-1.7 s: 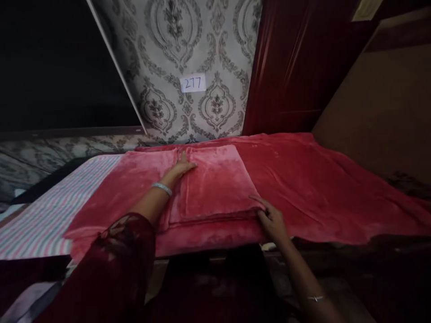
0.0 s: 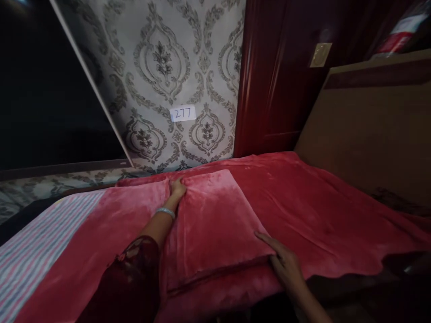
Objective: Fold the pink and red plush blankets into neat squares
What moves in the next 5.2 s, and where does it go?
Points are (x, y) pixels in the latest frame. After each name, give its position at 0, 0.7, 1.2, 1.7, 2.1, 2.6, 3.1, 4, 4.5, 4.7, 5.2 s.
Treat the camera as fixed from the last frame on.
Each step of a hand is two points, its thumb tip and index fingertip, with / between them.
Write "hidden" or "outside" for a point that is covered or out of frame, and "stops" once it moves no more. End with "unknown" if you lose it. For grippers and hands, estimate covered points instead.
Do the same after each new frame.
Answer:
pink plush blanket: (170, 229) (170, 229) (170, 229) (170, 229) (170, 229) (170, 229) (170, 229) (173, 230) (172, 233) (186, 226) (212, 222)
left hand: (187, 185)/(185, 177) (183, 189)/(187, 180) (185, 188)/(188, 183) (189, 205)/(183, 188) (191, 216)/(179, 196) (189, 249)/(188, 223) (156, 262)/(156, 242) (66, 281)/(55, 283) (94, 221)/(94, 215) (149, 193)/(150, 184) (225, 212)/(225, 209)
right hand: (269, 255)/(254, 236) (218, 183)/(219, 171) (217, 189)/(218, 180) (228, 216)/(226, 200) (229, 223)/(226, 207) (250, 225)/(251, 211) (254, 231)/(254, 214) (256, 233)/(255, 218) (255, 233)/(253, 217) (255, 232)/(253, 216) (256, 221)/(247, 214)

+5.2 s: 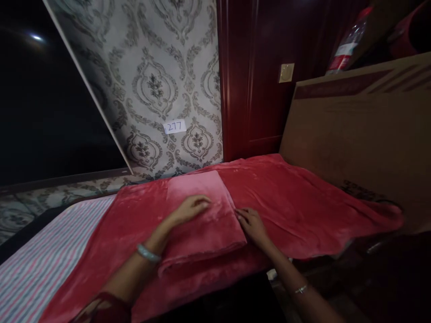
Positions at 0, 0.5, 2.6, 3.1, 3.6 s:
pink plush blanket: (201, 218) (199, 218) (174, 240) (182, 213) (190, 227)
left hand: (206, 206)/(209, 205) (166, 211)/(167, 207) (138, 252)/(130, 246) unknown
right hand: (238, 215)/(232, 211) (217, 193)/(214, 179) (223, 204)/(221, 200) (233, 185)/(229, 176) (239, 224)/(237, 214)

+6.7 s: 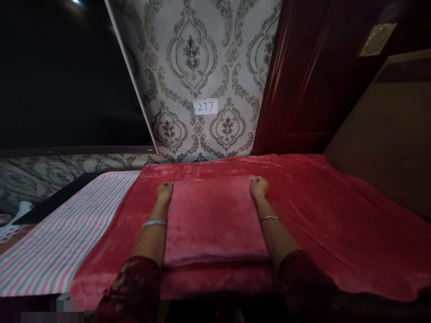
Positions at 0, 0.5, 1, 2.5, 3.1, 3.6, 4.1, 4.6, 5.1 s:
left hand: (171, 182)/(171, 184) (170, 180)/(170, 185) (166, 232)/(157, 215) (153, 263)/(151, 261) (160, 244)/(153, 231) (171, 219)/(165, 199) (209, 190)/(203, 179) (208, 189)/(202, 179) (179, 189)/(169, 182)
right hand: (254, 179)/(252, 180) (253, 181)/(252, 183) (272, 230)/(274, 215) (286, 253)/(284, 240) (276, 242)/(275, 229) (268, 207)/(264, 193) (221, 187)/(222, 178) (222, 186)/(222, 178) (250, 187)/(254, 178)

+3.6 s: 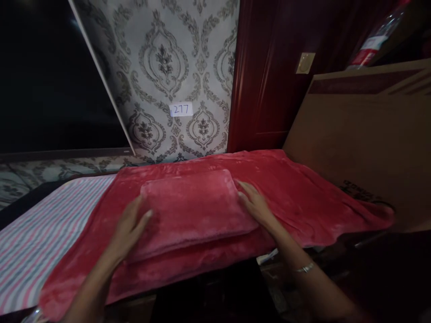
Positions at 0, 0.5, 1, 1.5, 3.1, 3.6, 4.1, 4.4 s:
pink plush blanket: (192, 211) (190, 210) (190, 210) (190, 210) (178, 183) (191, 226) (194, 229) (194, 228)
left hand: (151, 214)/(145, 198) (188, 188)/(182, 179) (187, 187)/(181, 179) (158, 189)/(149, 184) (105, 194)/(105, 179) unknown
right hand: (237, 194)/(234, 184) (199, 184)/(200, 177) (200, 183)/(200, 176) (225, 181)/(228, 174) (255, 173)/(247, 163) (224, 173)/(226, 179) (225, 179)/(226, 182) (226, 179)/(227, 182)

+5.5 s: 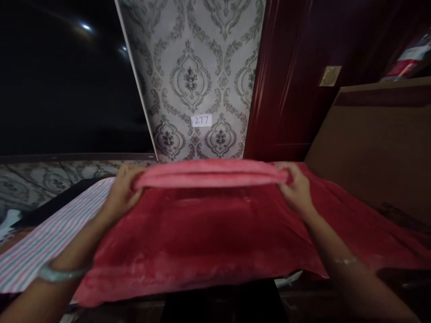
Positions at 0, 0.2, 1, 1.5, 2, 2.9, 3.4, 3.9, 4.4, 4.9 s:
pink plush blanket: (211, 176) (210, 211) stops
left hand: (147, 198)/(151, 187) (152, 240)/(162, 234) (207, 192)/(202, 182) (206, 195)/(201, 185) (173, 189)/(166, 186) (205, 189)/(200, 183) (197, 192)/(193, 182) (224, 221)/(220, 205) (171, 242)/(174, 223) (160, 244)/(166, 227)
right hand: (274, 182)/(273, 174) (271, 235)/(263, 232) (217, 187)/(218, 181) (219, 191)/(219, 186) (218, 190)/(219, 184) (222, 186)/(221, 184) (223, 185)/(224, 180) (231, 208)/(229, 198) (232, 208)/(230, 198) (256, 245)/(251, 222)

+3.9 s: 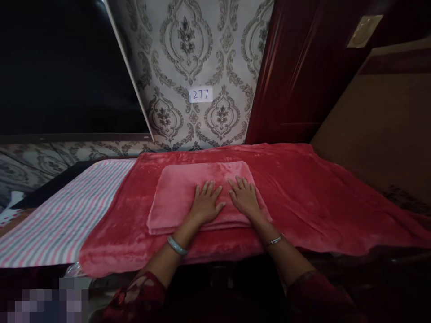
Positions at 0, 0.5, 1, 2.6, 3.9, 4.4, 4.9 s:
pink plush blanket: (205, 196) (205, 196) (208, 195) (210, 215) (205, 182) (209, 188) (205, 190)
left hand: (223, 202)/(220, 187) (170, 222)/(172, 204) (160, 224)/(164, 209) (171, 171)/(171, 177) unknown
right hand: (231, 190)/(228, 180) (231, 190)/(229, 180) (254, 225)/(250, 204) (244, 170)/(244, 174) (253, 143)/(254, 141) (268, 211)/(261, 207) (230, 197)/(217, 188)

